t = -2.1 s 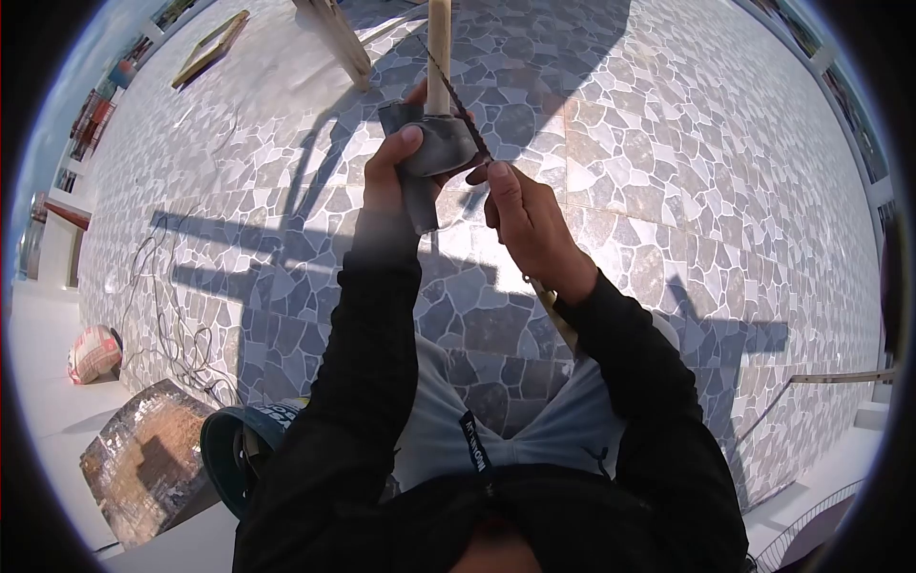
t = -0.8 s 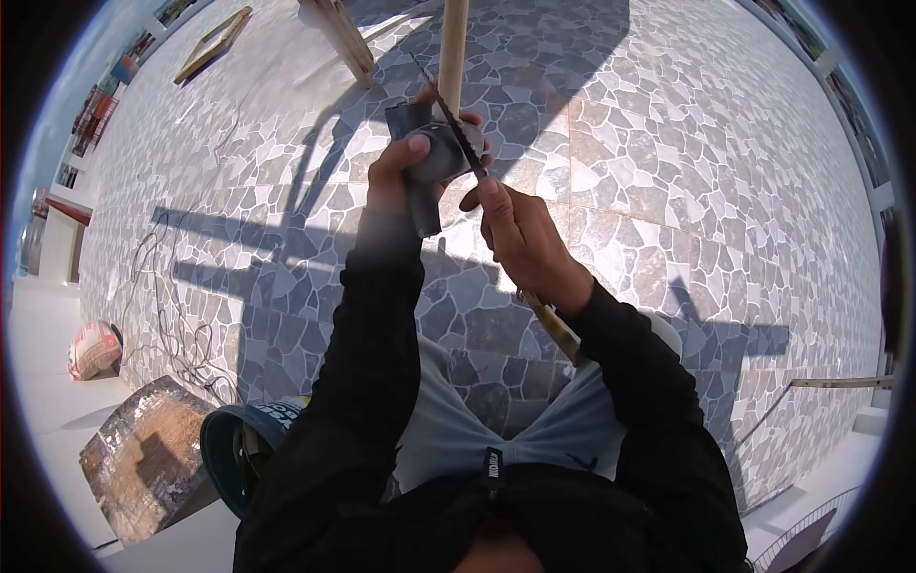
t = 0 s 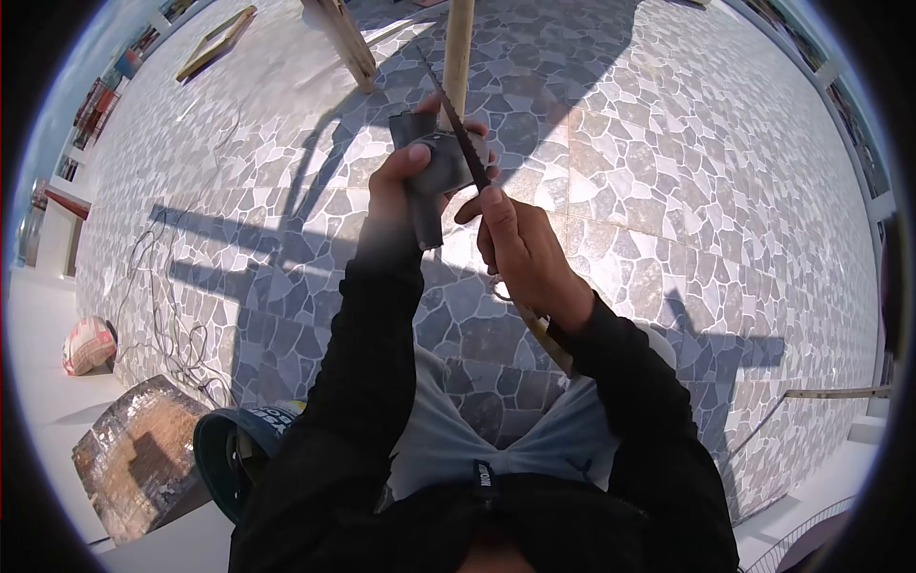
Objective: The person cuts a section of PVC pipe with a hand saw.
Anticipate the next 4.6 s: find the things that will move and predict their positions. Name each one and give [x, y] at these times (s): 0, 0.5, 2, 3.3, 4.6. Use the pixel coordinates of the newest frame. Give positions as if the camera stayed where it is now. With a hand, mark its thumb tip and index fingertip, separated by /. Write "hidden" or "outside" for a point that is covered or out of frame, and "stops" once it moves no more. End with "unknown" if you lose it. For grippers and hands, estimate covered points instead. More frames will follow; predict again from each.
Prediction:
right hand: [498, 187]/[467, 223] [501, 176]/[486, 212] [518, 177]/[477, 223] [513, 176]/[481, 228] [502, 176]/[474, 233]

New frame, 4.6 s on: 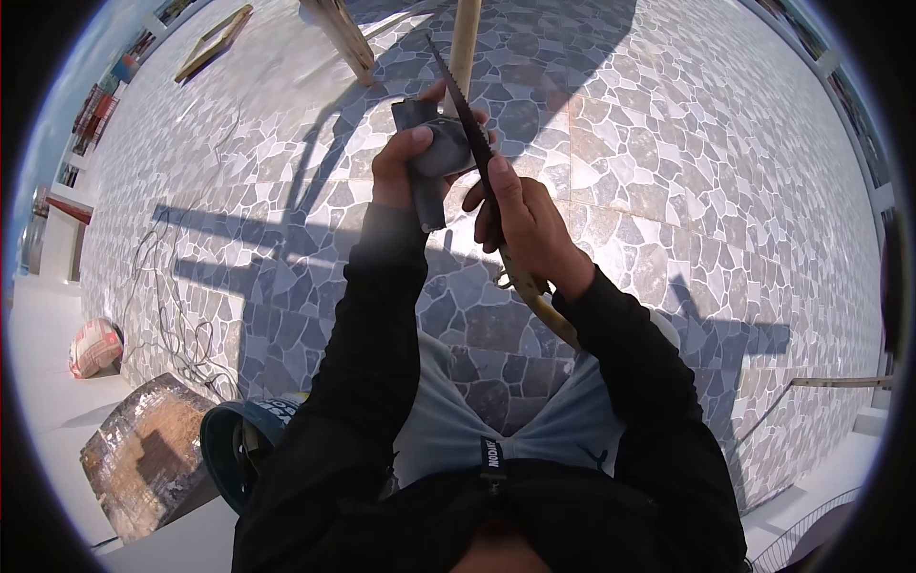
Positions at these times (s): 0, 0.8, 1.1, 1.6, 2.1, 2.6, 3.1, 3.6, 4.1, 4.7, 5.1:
left hand: [419, 132]/[450, 88] [387, 125]/[438, 82] [404, 129]/[437, 78] [408, 130]/[440, 76] [410, 129]/[444, 78] [392, 119]/[442, 81] [408, 116]/[444, 84] [420, 121]/[447, 87] stops
right hand: [500, 157]/[474, 216] [505, 156]/[475, 183] [518, 149]/[475, 186] [509, 157]/[476, 183] [508, 151]/[485, 188] [514, 156]/[480, 186] [501, 160]/[493, 194] [499, 159]/[490, 193] [506, 157]/[488, 193] [497, 160]/[483, 198] [498, 158]/[492, 194]

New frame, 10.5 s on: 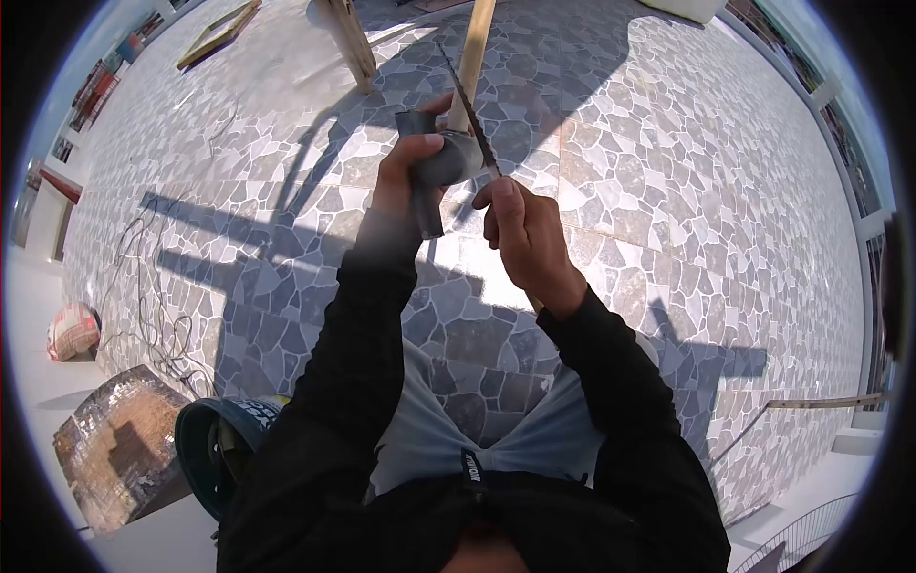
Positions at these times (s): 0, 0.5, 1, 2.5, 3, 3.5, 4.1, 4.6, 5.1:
grey PVC piece with wooden stick: [448, 153] [446, 152] [447, 151] [448, 149] [469, 155] hidden hidden hidden hidden
hand saw with wooden handle: [495, 173] [491, 170] [488, 172] [485, 173] hidden hidden hidden [695, 182] [606, 197]
left hand: [431, 138]/[452, 100] [433, 139]/[453, 101] [431, 136]/[450, 103] [422, 129]/[457, 101] [430, 129]/[489, 127] [557, 164]/[565, 161] [612, 189]/[615, 183] [637, 201]/[643, 195] unknown
right hand: [498, 177]/[484, 212] [499, 176]/[484, 211] [495, 179]/[483, 215] [491, 183]/[483, 214] [495, 186]/[486, 198] [512, 201]/[519, 191] [542, 196]/[548, 189] [708, 192]/[652, 193] unknown

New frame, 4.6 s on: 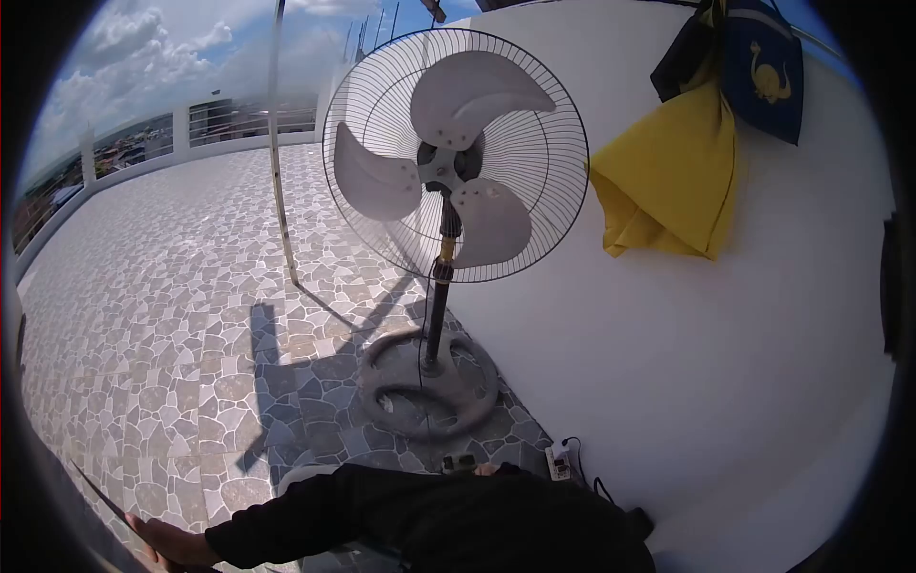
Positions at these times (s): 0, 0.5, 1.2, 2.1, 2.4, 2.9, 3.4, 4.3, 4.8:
hand saw with wooden handle: [129, 520] outside outside hidden hidden outside hidden hidden hidden
pedestal fan: [449, 229] [449, 229] [449, 229] [457, 218] [412, 215] [376, 211] [369, 210] hidden hidden

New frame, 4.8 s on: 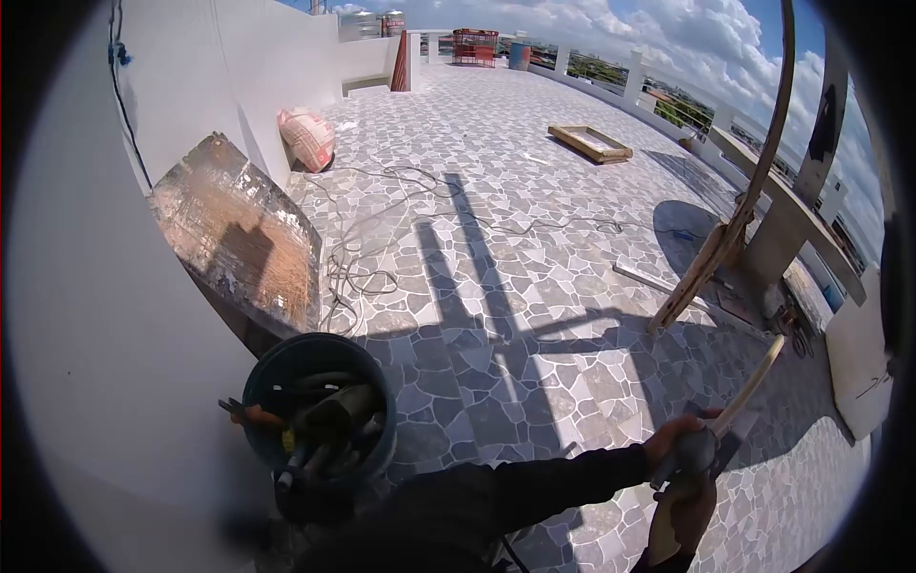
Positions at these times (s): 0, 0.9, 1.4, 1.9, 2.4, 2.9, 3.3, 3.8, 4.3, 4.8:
grey PVC piece with wooden stick: [697, 447] [695, 419] [695, 419] [691, 418] [694, 423] [693, 429] [695, 428] [694, 429] [697, 431] [691, 410]
hand saw with wooden handle: [720, 458] [720, 473] [692, 467] [693, 465] [703, 467] [694, 466] [702, 467] [697, 465] [695, 469] [720, 473]
left hand: [697, 421]/[722, 413] [694, 394]/[711, 393] [697, 401]/[713, 389] [695, 398]/[710, 390] [699, 406]/[711, 396] [701, 414]/[711, 403] [703, 413]/[711, 402] [702, 413]/[711, 404] [704, 412]/[715, 405] [690, 392]/[710, 403]
right hand: [688, 482]/[690, 463] [715, 483]/[702, 467] [687, 478]/[678, 462] [694, 474]/[676, 461] [702, 476]/[680, 463] [695, 476]/[673, 472] [701, 478]/[676, 479] [696, 478]/[674, 475] [695, 477]/[678, 475] [720, 481]/[698, 470]

